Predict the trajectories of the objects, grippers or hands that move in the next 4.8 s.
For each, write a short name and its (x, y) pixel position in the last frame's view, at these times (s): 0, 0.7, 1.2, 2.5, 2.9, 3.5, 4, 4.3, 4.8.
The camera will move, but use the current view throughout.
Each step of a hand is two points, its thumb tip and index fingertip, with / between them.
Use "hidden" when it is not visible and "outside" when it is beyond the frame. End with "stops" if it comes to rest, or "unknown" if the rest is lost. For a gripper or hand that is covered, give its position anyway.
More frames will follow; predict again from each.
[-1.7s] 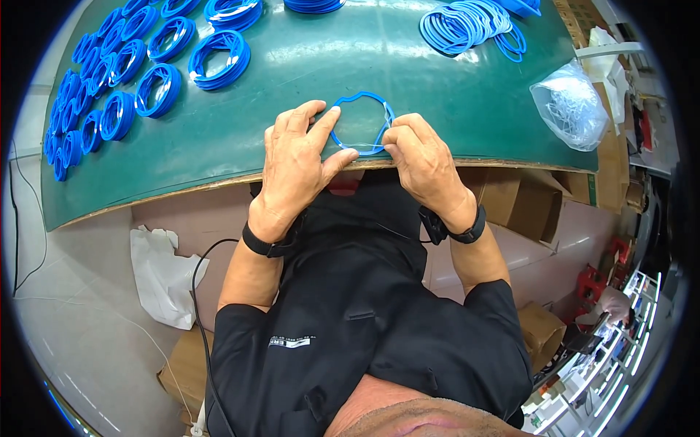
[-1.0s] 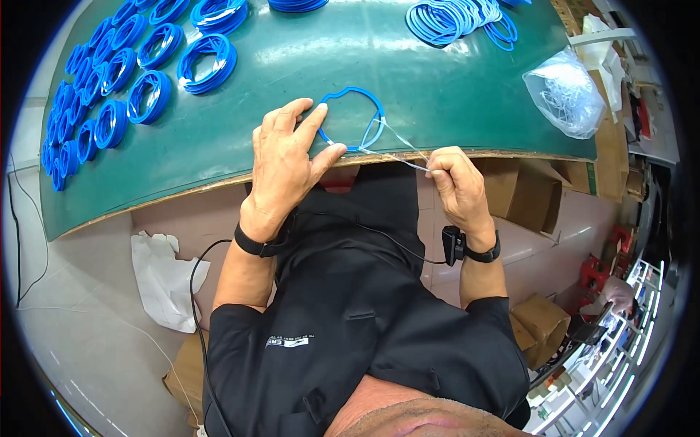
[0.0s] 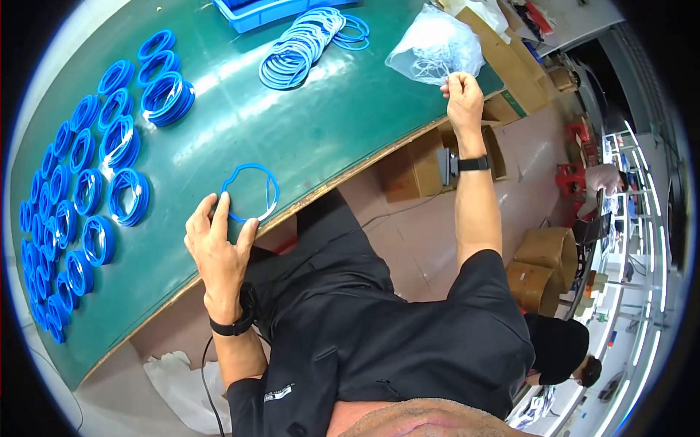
blue rubber gasket ring: (252, 191) (250, 194) (250, 192) (201, 202) (136, 181) (125, 196) hidden hidden hidden
blue rubber gasket ring: hidden hidden hidden hidden hidden hidden (291, 65) (287, 70) (285, 84)
right hand: (448, 76)/(443, 80) (440, 70)/(446, 58) (408, 85)/(415, 66) (234, 210)/(220, 212) (160, 192)/(151, 191) (173, 182)/(163, 169) (295, 89)/(294, 82) (290, 93)/(289, 89) (286, 106)/(286, 103)

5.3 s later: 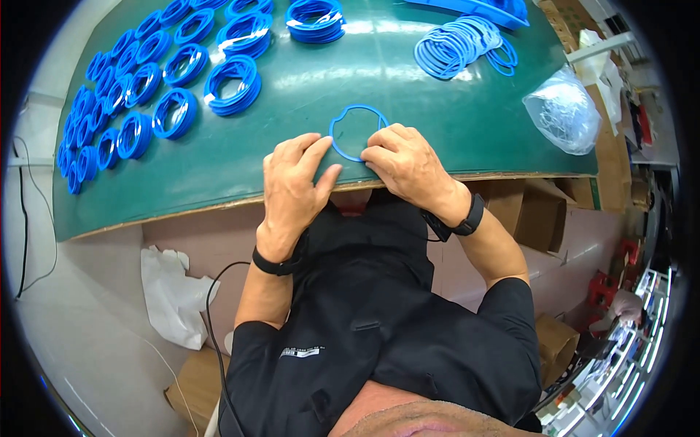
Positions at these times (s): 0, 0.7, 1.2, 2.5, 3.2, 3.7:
blue rubber gasket ring: (359, 133) (349, 144) (352, 150) stops
left hand: (332, 166)/(326, 144) (339, 171)/(330, 153) (352, 181)/(336, 138) (358, 188)/(338, 141) stops
right hand: (372, 162)/(370, 156) (356, 155)/(351, 140) (358, 144)/(346, 124) (359, 147)/(347, 127) unknown

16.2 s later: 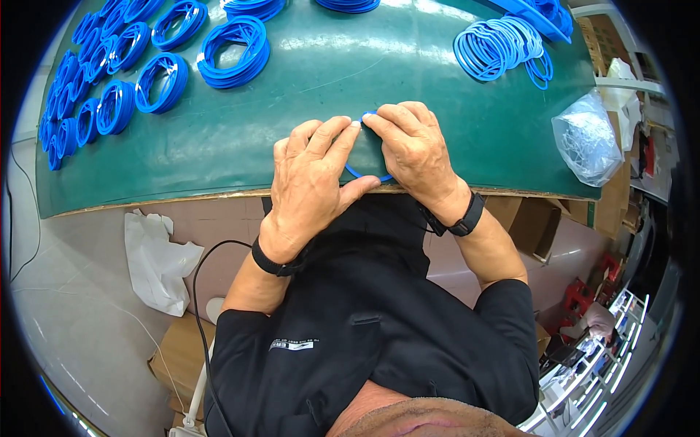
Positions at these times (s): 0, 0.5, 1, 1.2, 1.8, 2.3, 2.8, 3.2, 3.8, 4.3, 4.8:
blue rubber gasket ring: (372, 146) (371, 146) (371, 146) (370, 145) (371, 146) (371, 144) (374, 144) (376, 143) (374, 156) (369, 162) (369, 164)
right hand: (382, 135)/(369, 118) (384, 134)/(370, 117) (381, 133)/(370, 118) (388, 132)/(370, 113) (383, 134)/(371, 118) (383, 131)/(373, 118) (389, 137)/(388, 118) (380, 192)/(381, 178) (380, 190)/(381, 188) (374, 137)/(371, 131) (375, 136)/(370, 132)

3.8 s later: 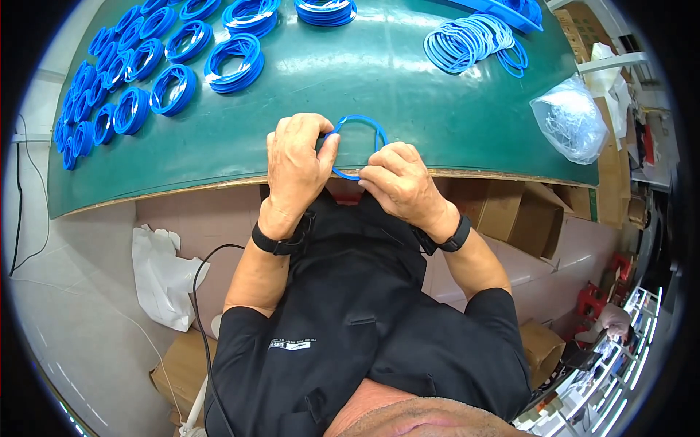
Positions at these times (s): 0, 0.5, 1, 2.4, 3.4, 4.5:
thin clear film strip: hidden hidden hidden hidden (374, 139) (400, 157)
left hand: (336, 138)/(329, 129) (339, 138)/(332, 137) (340, 140)/(333, 139) (349, 184)/(345, 133) (353, 179)/(343, 128) (351, 174)/(344, 126)
right hand: (366, 179)/(366, 175) (357, 131)/(352, 123) (358, 129)/(352, 125) (364, 139)/(359, 132) (384, 128)/(389, 129) (424, 162)/(428, 161)

